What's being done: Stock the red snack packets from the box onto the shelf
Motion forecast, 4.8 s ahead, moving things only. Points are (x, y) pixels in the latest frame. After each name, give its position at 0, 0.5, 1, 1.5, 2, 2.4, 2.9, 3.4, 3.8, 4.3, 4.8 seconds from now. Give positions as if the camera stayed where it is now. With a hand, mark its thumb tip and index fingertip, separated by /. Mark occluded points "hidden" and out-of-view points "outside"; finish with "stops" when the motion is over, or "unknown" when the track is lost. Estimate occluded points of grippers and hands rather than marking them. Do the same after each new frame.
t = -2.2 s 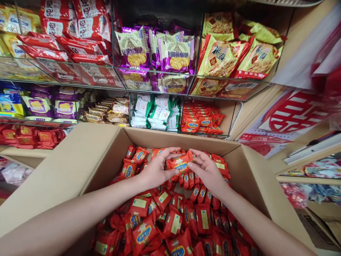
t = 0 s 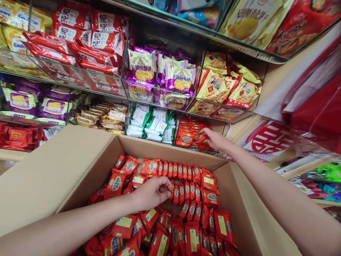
red snack packet: (160, 242) (160, 242) (160, 242) (160, 242) (160, 242) (160, 242) (163, 241) (177, 205) (183, 193) (197, 165) (204, 136)
left hand: (172, 194)/(171, 193) (171, 201)/(172, 201) (170, 207)/(172, 205) (170, 207)/(171, 207) (168, 210)/(171, 210) (157, 236)/(161, 226) (156, 237)/(161, 225) (179, 209)/(173, 202) (183, 196)/(178, 185) (175, 177)/(173, 171) (172, 186)/(170, 178)
right hand: (205, 140)/(199, 134) (199, 140)/(201, 135) (205, 140)/(204, 134) (209, 142)/(205, 140) (205, 145)/(203, 143) (183, 201)/(181, 196) (178, 235)/(172, 228) (179, 199)/(180, 191) (187, 189)/(186, 182) (200, 169)/(201, 161) (205, 139)/(208, 134)

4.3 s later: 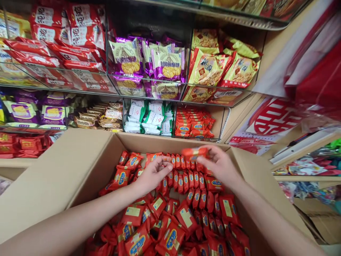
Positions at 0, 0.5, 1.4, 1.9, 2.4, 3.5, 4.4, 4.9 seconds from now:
red snack packet: (195, 153) (202, 125) (198, 125) stops
red snack packet: (186, 218) (186, 218) (182, 216) (184, 198) (184, 185) (177, 183) (212, 122) (209, 123)
left hand: (174, 167)/(172, 162) (173, 176)/(171, 169) (156, 227)/(160, 215) (177, 211)/(180, 195) (184, 190)/(184, 177) (179, 186)/(176, 163) (172, 186)/(176, 170) (172, 192)/(178, 180)
right hand: (199, 157)/(200, 149) (204, 127)/(207, 122) (180, 231)/(173, 204) (182, 205)/(180, 194) (190, 179)/(192, 176) (185, 184)/(186, 169) (220, 124)/(219, 120) (214, 122)/(210, 122)

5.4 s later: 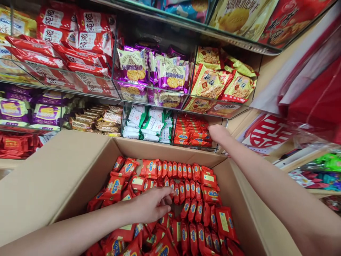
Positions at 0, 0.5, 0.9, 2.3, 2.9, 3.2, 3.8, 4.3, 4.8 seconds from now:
red snack packet: hidden hidden hidden (210, 128) (206, 129) (208, 136) (207, 135) (208, 137) (210, 138)
left hand: (169, 209)/(175, 199) (168, 215)/(175, 206) (166, 216)/(174, 210) (173, 201)/(176, 194) (169, 210)/(177, 203) (168, 212)/(177, 206) (167, 219)/(176, 214) (166, 221)/(174, 217) (164, 224)/(169, 222)
right hand: (213, 132)/(209, 133) (212, 134)/(209, 133) (213, 133)/(210, 132) (220, 133)/(215, 130) (209, 130)/(206, 131) (213, 130)/(209, 131) (212, 132)/(208, 133) (204, 126)/(206, 126) (203, 125)/(203, 123)

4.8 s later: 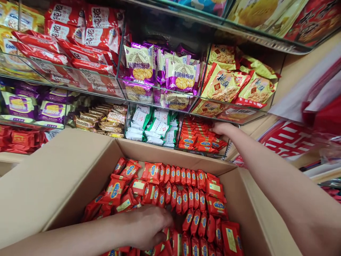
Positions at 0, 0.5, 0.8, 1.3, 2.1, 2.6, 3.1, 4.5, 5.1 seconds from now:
red snack packet: (232, 240) (232, 240) (232, 240) (232, 240) (232, 240) (232, 240) (232, 240) (226, 230) (181, 204)
left hand: (165, 238)/(171, 235) (165, 241)/(168, 236) (165, 241)/(167, 237) (205, 160)/(211, 152) (207, 146)/(209, 135) (202, 145)/(211, 137) (202, 145)/(210, 136) (163, 222)/(176, 214) (181, 209)/(179, 206)
right hand: (210, 130)/(210, 127) (220, 137)/(216, 138) (219, 135)/(215, 137) (219, 138)/(216, 135) (222, 148)/(220, 147) (214, 174)/(211, 173) unknown

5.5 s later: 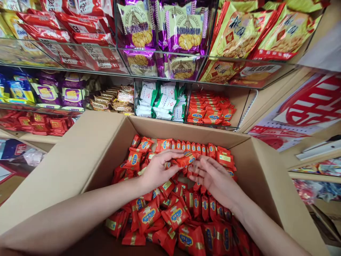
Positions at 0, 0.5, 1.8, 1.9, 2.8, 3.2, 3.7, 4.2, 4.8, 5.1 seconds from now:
red snack packet: (185, 161) (187, 166) (228, 113) (226, 113) (225, 116) (225, 115) (224, 115) (230, 112) (228, 109) (227, 108)
left hand: (180, 167)/(185, 159) (185, 173)/(184, 155) (206, 118)/(202, 114) (209, 120)/(205, 116) (204, 120)/(203, 118) (204, 120)/(204, 119) (213, 118)/(212, 117) (223, 121)/(221, 121) (229, 114)/(221, 113) (225, 110)/(220, 107)
right hand: (202, 160)/(199, 159) (191, 170)/(191, 160) (234, 118)/(228, 116) (233, 116)/(226, 116) (230, 119)/(226, 115) (231, 117)/(224, 118) (230, 116)/(224, 118) (241, 114)/(231, 115) (234, 128)/(227, 123) (233, 128)/(227, 121)

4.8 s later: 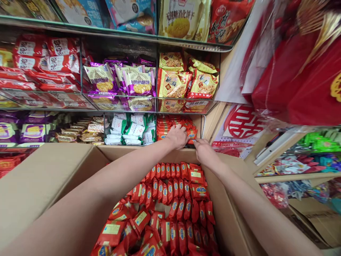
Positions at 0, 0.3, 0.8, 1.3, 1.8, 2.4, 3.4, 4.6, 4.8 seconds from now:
red snack packet: (196, 174) (196, 174) (196, 174) (196, 174) (196, 172) (175, 169) (194, 134) (189, 134) (189, 136)
left hand: (191, 137)/(187, 136) (190, 133)/(186, 130) (189, 130)/(188, 126) (164, 190)/(170, 186) (134, 219)/(146, 202) (144, 213)/(152, 196) (146, 191)/(150, 181) (142, 221)/(151, 210) unknown
right hand: (198, 148)/(193, 144) (197, 148)/(193, 142) (198, 148)/(193, 142) (199, 150)/(192, 143) (181, 175)/(177, 171) (176, 170)/(175, 163) (193, 141)/(191, 134) (185, 148)/(182, 145) (162, 201)/(162, 195)

